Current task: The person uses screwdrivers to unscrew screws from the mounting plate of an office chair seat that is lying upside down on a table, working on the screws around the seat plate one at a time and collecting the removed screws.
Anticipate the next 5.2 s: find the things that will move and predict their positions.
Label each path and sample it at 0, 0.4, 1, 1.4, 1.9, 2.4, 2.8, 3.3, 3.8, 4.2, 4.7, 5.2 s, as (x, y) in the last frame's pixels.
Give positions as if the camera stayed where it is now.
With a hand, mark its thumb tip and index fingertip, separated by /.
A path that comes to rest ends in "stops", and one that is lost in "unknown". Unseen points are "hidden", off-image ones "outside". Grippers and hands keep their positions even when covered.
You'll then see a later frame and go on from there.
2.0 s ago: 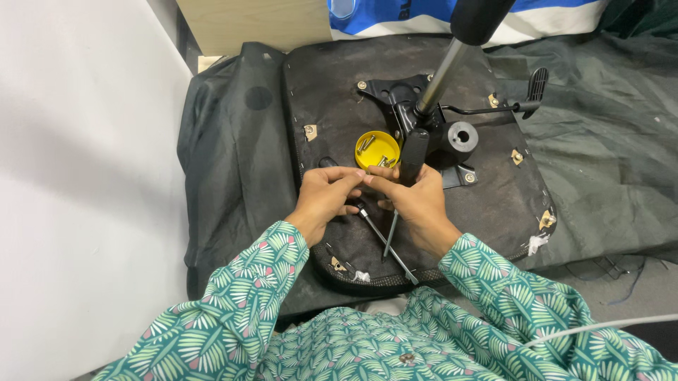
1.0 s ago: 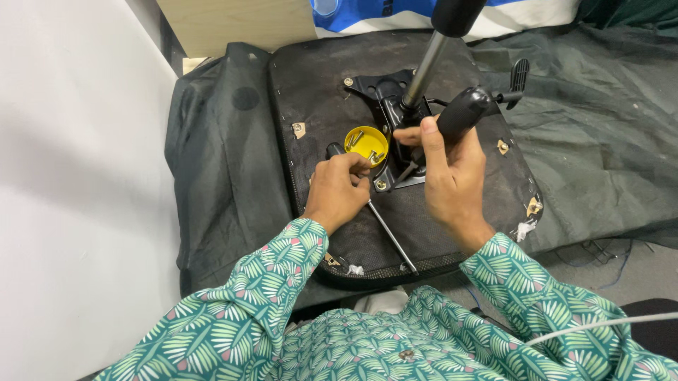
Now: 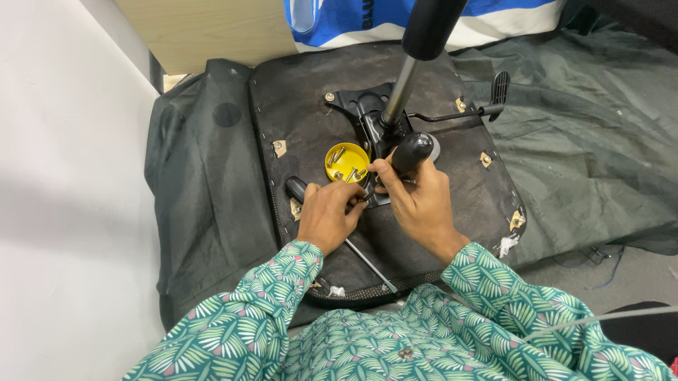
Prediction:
black-handled screwdriver: (408, 158) (403, 156) (387, 149) (380, 152) (377, 147) (401, 130) (376, 180) (388, 153) (383, 153) (377, 150) (380, 173) (425, 148)
right hand: (380, 165)/(385, 161) (373, 167)/(383, 163) (360, 166)/(374, 157) (362, 171)/(363, 157) (363, 173)/(367, 151) (370, 158)/(377, 155) (363, 195)/(371, 193) (361, 163)/(369, 167) (358, 166)/(370, 160) (363, 173)/(364, 154) (365, 188)/(369, 180) (402, 145)/(396, 153)

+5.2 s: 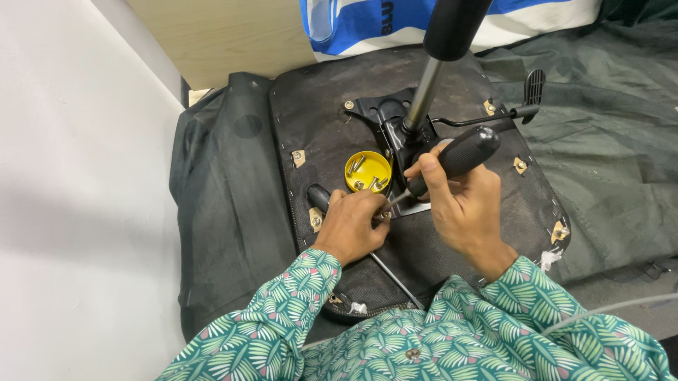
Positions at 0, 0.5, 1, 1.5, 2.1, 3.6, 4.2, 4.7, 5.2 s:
black-handled screwdriver: (453, 161) (441, 168) (430, 172) (465, 151) (398, 199) (413, 199) (463, 170) (443, 172) (430, 160)
right hand: (426, 158)/(420, 165) (404, 172)/(412, 179) (393, 192)/(411, 174) (427, 183)/(428, 173) (401, 220)/(404, 215) (401, 212)/(403, 206) (429, 166)/(428, 170) (401, 180)/(411, 177) (399, 191)/(400, 169)

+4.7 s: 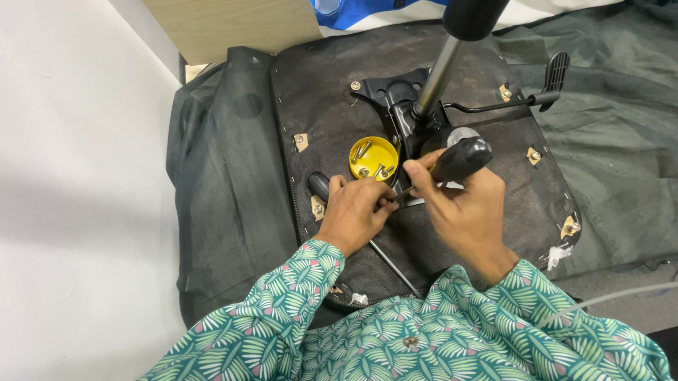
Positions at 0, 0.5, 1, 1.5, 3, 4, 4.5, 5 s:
black-handled screwdriver: (456, 163) (441, 150) (404, 187) (417, 185) (415, 177) (428, 169) (419, 162) (420, 173)
right hand: (409, 171)/(420, 167) (407, 181)/(409, 158) (399, 208)/(407, 203) (408, 206)/(416, 211) (400, 199)/(398, 190) (394, 181)/(397, 176) (394, 183)/(406, 166) (410, 198)/(413, 190)

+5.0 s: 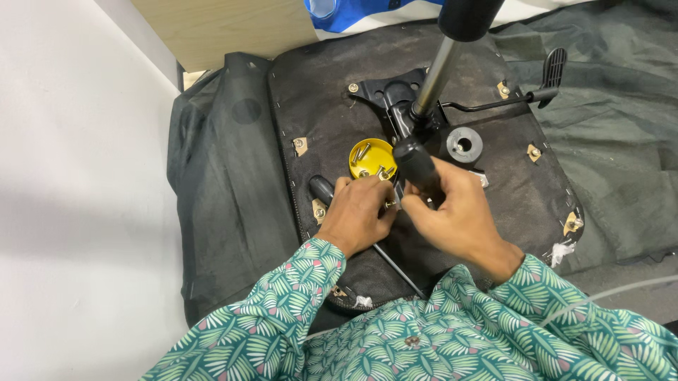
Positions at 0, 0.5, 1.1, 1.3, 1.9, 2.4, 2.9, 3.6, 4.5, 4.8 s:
black-handled screwdriver: (420, 173) (412, 194) (412, 195) (411, 195) (419, 190) (438, 147) (442, 151) (450, 155) (418, 184) (412, 185)
left hand: (393, 213)/(389, 203) (393, 212)/(389, 202) (394, 210)/(388, 186) (393, 213)/(387, 203) (400, 208)/(390, 197) (398, 211)/(393, 201) (392, 209)/(396, 200) (396, 208)/(393, 200) (385, 210)/(389, 198) (393, 207)/(386, 196)
right hand: (410, 197)/(413, 189) (406, 219)/(420, 221) (406, 217)/(424, 217) (406, 216)/(422, 216) (410, 212)/(426, 214) (412, 170)/(410, 162) (410, 169)/(408, 157) (409, 182)/(412, 156) (415, 212)/(414, 199) (404, 207)/(404, 195)

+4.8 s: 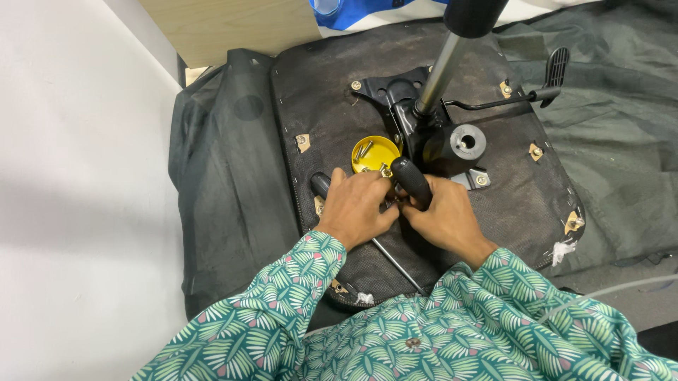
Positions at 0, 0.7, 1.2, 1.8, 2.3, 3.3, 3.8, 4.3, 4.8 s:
black-handled screwdriver: (413, 184) (413, 183) (413, 183) (427, 164) (461, 131) (448, 153) (427, 145) (408, 182) (411, 181)
left hand: (394, 206)/(388, 195) (393, 210)/(392, 200) (394, 205)/(385, 205) (393, 206)/(388, 202) (396, 209)/(390, 202) (401, 206)/(391, 203) (401, 206)/(390, 202) (393, 208)/(398, 201) (398, 209)/(403, 199)
right hand: (405, 206)/(405, 194) (406, 207)/(405, 195) (406, 208)/(405, 198) (421, 188)/(414, 181) (433, 142)/(441, 130) (408, 180)/(411, 158) (404, 181)/(407, 158) (408, 205)/(412, 195) (410, 206)/(416, 197)

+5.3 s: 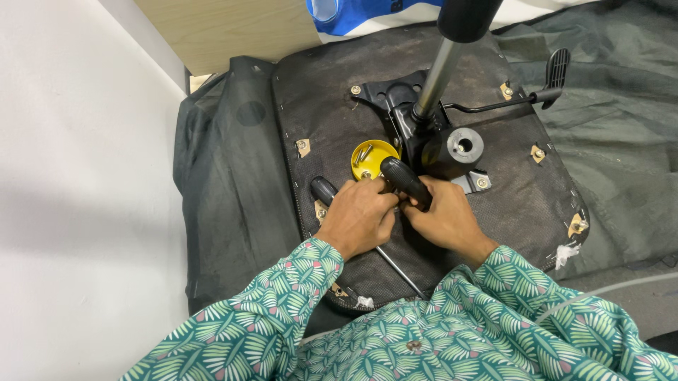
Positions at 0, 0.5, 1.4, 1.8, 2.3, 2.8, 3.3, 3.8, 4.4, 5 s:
black-handled screwdriver: (407, 183) (405, 184) (404, 185) (407, 168) (430, 144) (431, 155) (419, 154) (411, 170) (414, 180) (410, 185)
left hand: (390, 212)/(399, 199) (388, 211)/(393, 203) (391, 208)/(391, 202) (390, 214)/(387, 206) (394, 221)/(389, 208) (396, 210)/(390, 205) (398, 209)/(389, 202) (391, 211)/(391, 201) (388, 210)/(387, 201) (397, 201)/(382, 202)
right hand: (407, 207)/(408, 198) (407, 205)/(408, 198) (407, 206)/(407, 201) (399, 193)/(402, 185) (400, 166)/(407, 158) (400, 174)/(405, 169) (398, 186)/(406, 161) (405, 198)/(406, 188) (412, 205)/(410, 194) (407, 209)/(406, 197)

